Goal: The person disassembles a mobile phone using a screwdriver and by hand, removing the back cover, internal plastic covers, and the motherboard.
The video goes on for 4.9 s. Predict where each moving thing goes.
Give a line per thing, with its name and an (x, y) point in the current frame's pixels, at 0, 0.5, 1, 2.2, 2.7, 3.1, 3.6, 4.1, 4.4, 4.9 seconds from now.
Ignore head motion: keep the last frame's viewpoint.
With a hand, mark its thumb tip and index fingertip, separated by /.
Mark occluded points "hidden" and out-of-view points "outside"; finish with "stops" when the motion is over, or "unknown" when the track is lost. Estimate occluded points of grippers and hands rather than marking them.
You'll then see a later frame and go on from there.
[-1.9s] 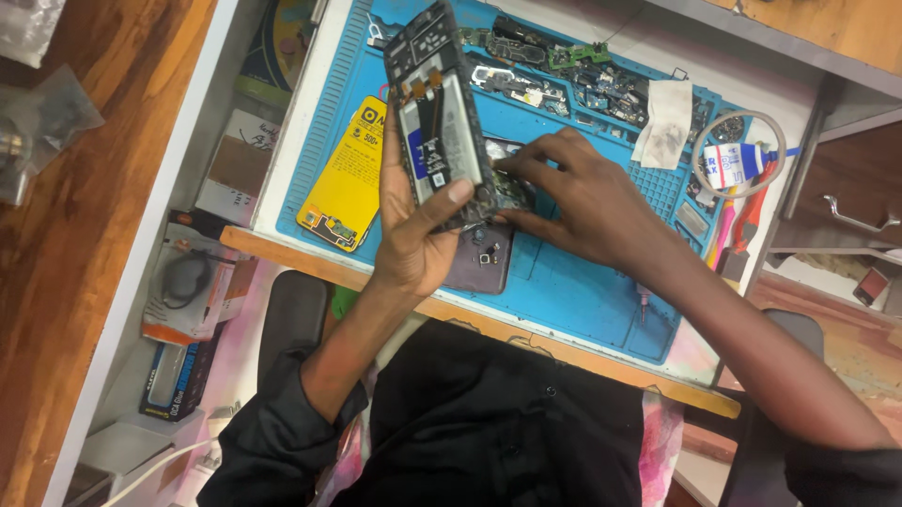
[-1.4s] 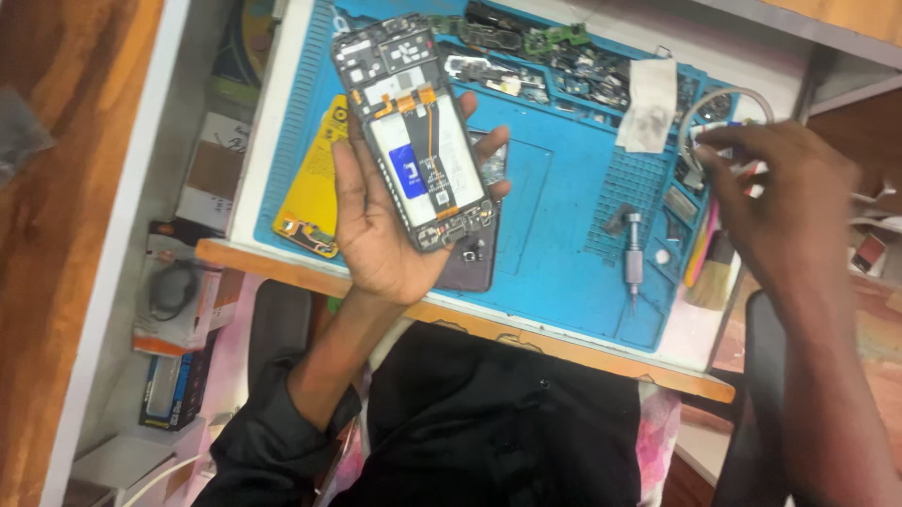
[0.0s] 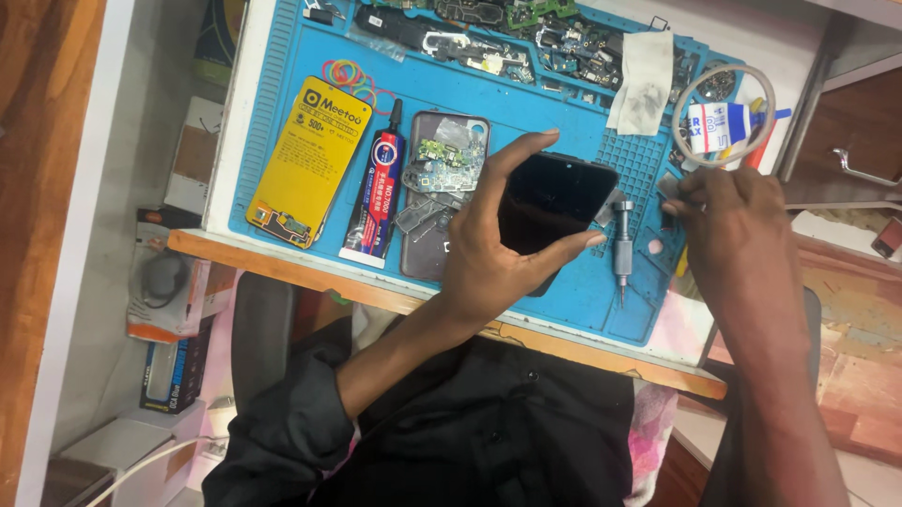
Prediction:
black smartphone with exposed battery: (547, 211) (548, 213) (545, 214) (550, 231) (556, 233) (561, 234) (556, 241) (562, 237) (555, 244) (554, 253)
thin metal pry blade: (671, 187) (679, 187) (664, 163) (607, 184) (613, 195) (611, 202) (611, 202) (620, 210) (607, 215) (608, 239)
left hand: (595, 241)/(543, 144) (592, 241)/(545, 134) (590, 236)/(533, 140) (584, 220)/(551, 155) (588, 234)/(561, 177) (590, 241)/(570, 191) (590, 249)/(569, 201) (590, 266)/(575, 200) (589, 261)/(568, 205) (597, 280)/(567, 205)
right hand: (676, 200)/(689, 188) (693, 191)/(691, 193) (671, 169)/(673, 143) (614, 197)/(621, 186) (622, 207)/(630, 204) (604, 213)/(622, 215) (619, 216)/(632, 213) (638, 214)/(645, 208) (619, 231)/(636, 228) (626, 245)/(641, 229)

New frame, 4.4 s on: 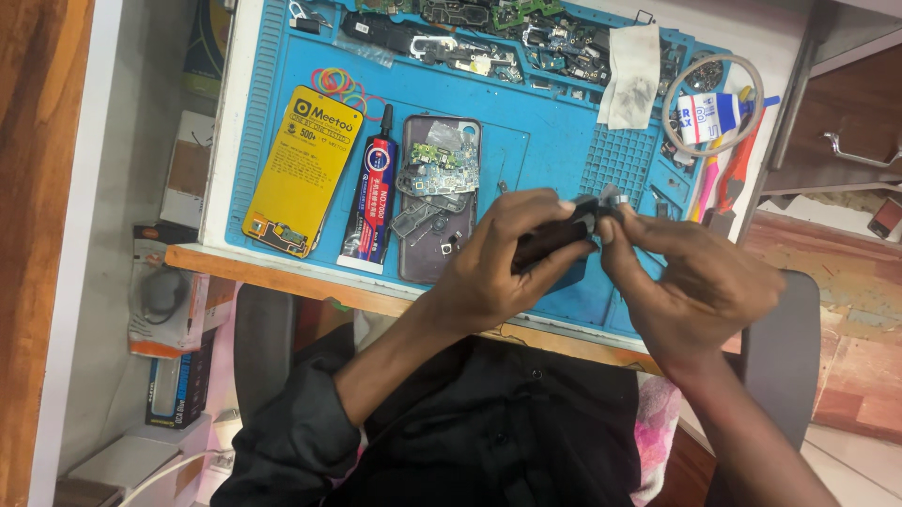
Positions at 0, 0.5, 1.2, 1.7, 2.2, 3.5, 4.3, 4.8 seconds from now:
black smartphone with exposed battery: (554, 242) (553, 252) (546, 252) (552, 261) (551, 264) (561, 259) (579, 260) (591, 262)
thin metal pry blade: (605, 211) (606, 235) (597, 240) (589, 246) (592, 247) (608, 245) (616, 260) (616, 263)
left hand: (589, 258)/(566, 203) (597, 277)/(564, 203) (597, 265)/(561, 244) (593, 267)/(563, 237) (611, 267)/(571, 229) (614, 266)/(562, 218) (610, 281)/(572, 255) (621, 289)/(586, 246)
right hand: (617, 227)/(634, 223) (625, 240)/(639, 224) (610, 237)/(622, 223) (607, 252)/(619, 235) (606, 258)/(625, 244) (620, 261)/(627, 249) (626, 261)/(647, 243) (641, 263)/(634, 266)

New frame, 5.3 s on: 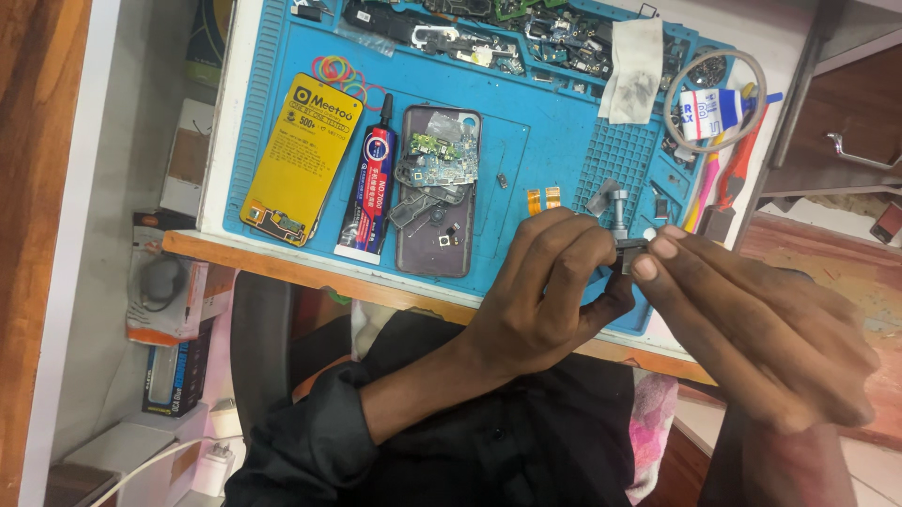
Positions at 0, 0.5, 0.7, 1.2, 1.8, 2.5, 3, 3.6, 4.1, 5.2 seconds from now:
black smartphone with exposed battery: (606, 258) (607, 260) (609, 261) (611, 263) (602, 272) (606, 277) (591, 265) (589, 250) (568, 254) (538, 296)
thin metal pry blade: (631, 253) (633, 249) (633, 250) (632, 255) (653, 267) (645, 275) (644, 264) (634, 223) (603, 235) (569, 320)
left hand: (633, 282)/(610, 245) (627, 269)/(616, 247) (625, 268)/(615, 246) (631, 269)/(620, 246) (634, 277)/(605, 284) (633, 288)/(614, 283) (623, 265)/(621, 258) (640, 309)/(606, 210) (638, 294)/(594, 196) (585, 350)/(531, 307)
right hand: (651, 259)/(648, 250) (665, 243)/(667, 236) (666, 240)/(670, 241) (671, 254)/(654, 241) (700, 282)/(678, 250) (701, 287)/(666, 264) (681, 274)/(677, 263) (650, 255)/(661, 231) (612, 270)/(629, 244) (586, 337)/(591, 320)

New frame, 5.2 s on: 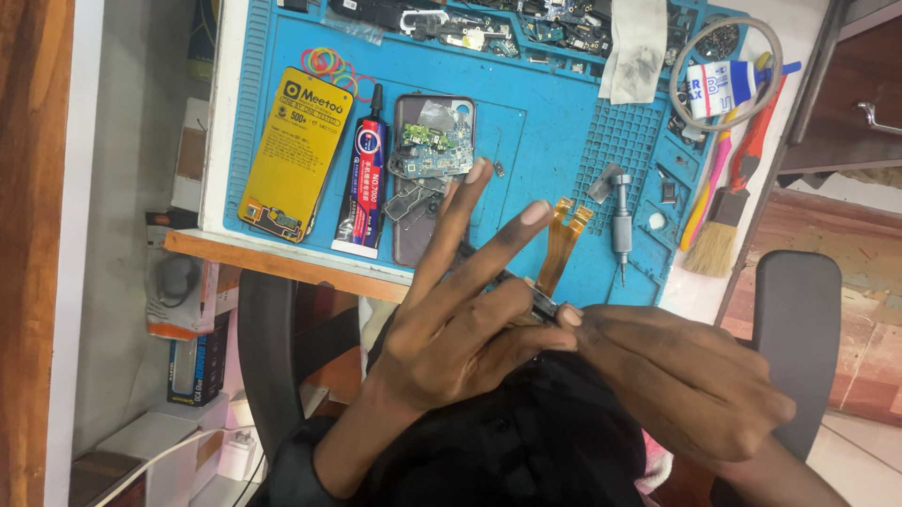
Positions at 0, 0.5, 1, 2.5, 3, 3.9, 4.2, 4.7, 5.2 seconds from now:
black smartphone with exposed battery: (524, 292) (540, 298) (548, 281) (538, 261) (518, 253) (505, 245) (504, 245) (515, 257) (522, 260)
thin metal pry blade: (560, 315) (578, 300) (582, 291) (579, 266) (572, 264) (558, 260) (545, 261) (549, 264) (553, 266)
left hand: (574, 348)/(517, 303) (579, 305)/(563, 278) (581, 288)/(567, 266) (572, 261)/(553, 241) (561, 259)/(538, 248) (521, 233)/(493, 219) (530, 236)/(499, 226) (552, 259)/(529, 249) (558, 252)/(539, 244)
right hand: (578, 333)/(582, 316) (587, 319)/(600, 311) (599, 332)/(594, 294) (600, 294)/(599, 259) (605, 323)/(580, 262) (566, 278)/(578, 251) (556, 272)/(566, 246) (614, 314)/(582, 267) (613, 320)/(584, 264)

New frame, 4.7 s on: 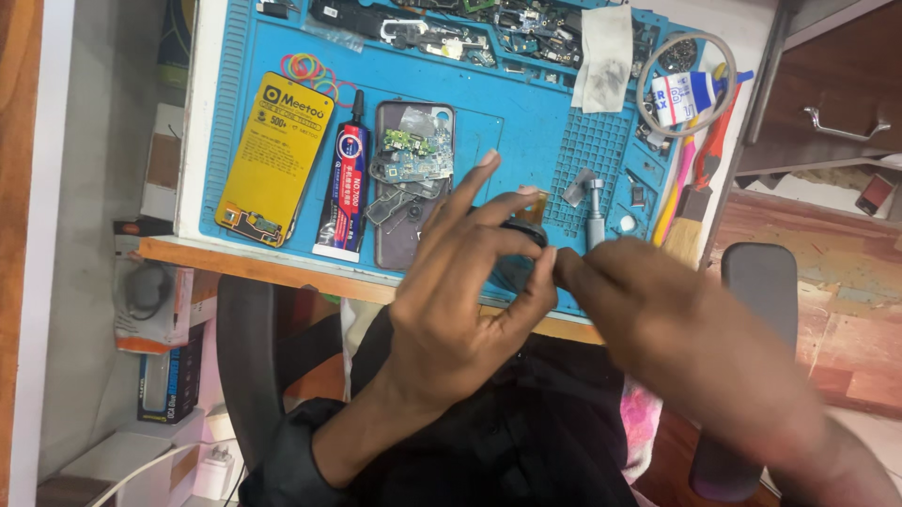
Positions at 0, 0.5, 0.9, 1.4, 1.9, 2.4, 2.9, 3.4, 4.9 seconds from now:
black smartphone with exposed battery: (513, 258) (519, 260) (506, 252) (504, 248) (501, 249) (503, 249) (505, 248) (507, 249) (505, 225)
thin metal pry blade: (543, 264) (546, 266) (548, 268) (575, 309) (613, 367) (657, 386) (663, 385) (566, 273) (558, 282)
left hand: (548, 259)/(526, 250) (554, 251)/(535, 245) (527, 230)/(509, 226) (523, 234)/(496, 224) (503, 225)/(484, 218) (512, 224)/(492, 217) (515, 226)/(495, 212) (515, 235)/(496, 217) (544, 238)/(493, 173)
right hand: (606, 311)/(575, 266) (605, 317)/(576, 263) (604, 302)/(549, 273) (605, 327)/(589, 275) (643, 376)/(632, 320) (650, 356)/(653, 329) (652, 346)/(666, 319) (582, 285)/(596, 265) (583, 307)/(573, 288)

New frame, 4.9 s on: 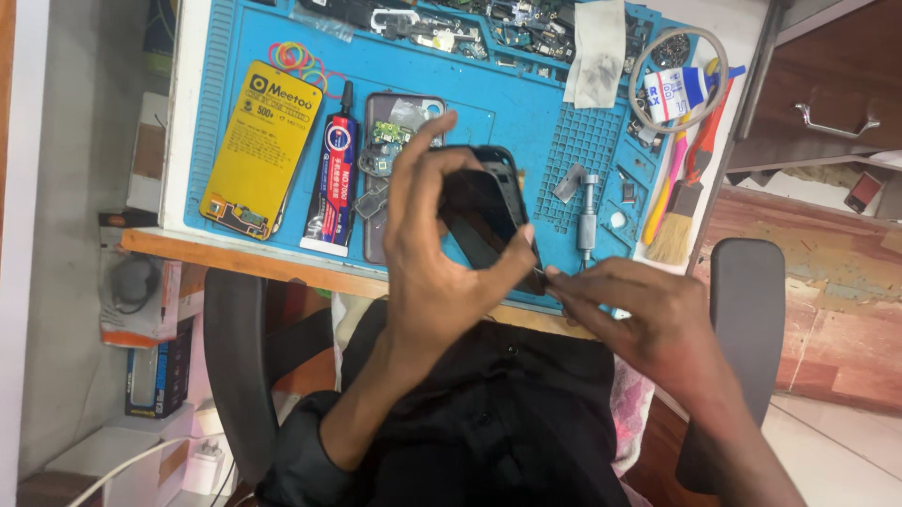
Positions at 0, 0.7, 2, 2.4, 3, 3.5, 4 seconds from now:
black smartphone with exposed battery: (489, 218) (478, 233) (555, 259) (549, 255) (577, 266) (569, 232) (526, 199)
thin metal pry blade: (543, 276) (545, 288) (626, 264) hidden hidden hidden hidden
left hand: (528, 232)/(478, 165) (515, 251)/(459, 214) (583, 285)/(532, 254) (597, 292)/(551, 260) (574, 301)/(604, 225) (541, 296)/(576, 181) (537, 255)/(522, 134)
right hand: (568, 301)/(558, 282) (559, 302)/(569, 285) (631, 272)/(646, 239) (607, 282)/(617, 257) (654, 237)/(650, 253) (691, 160)/(701, 148) (553, 287)/(562, 163)

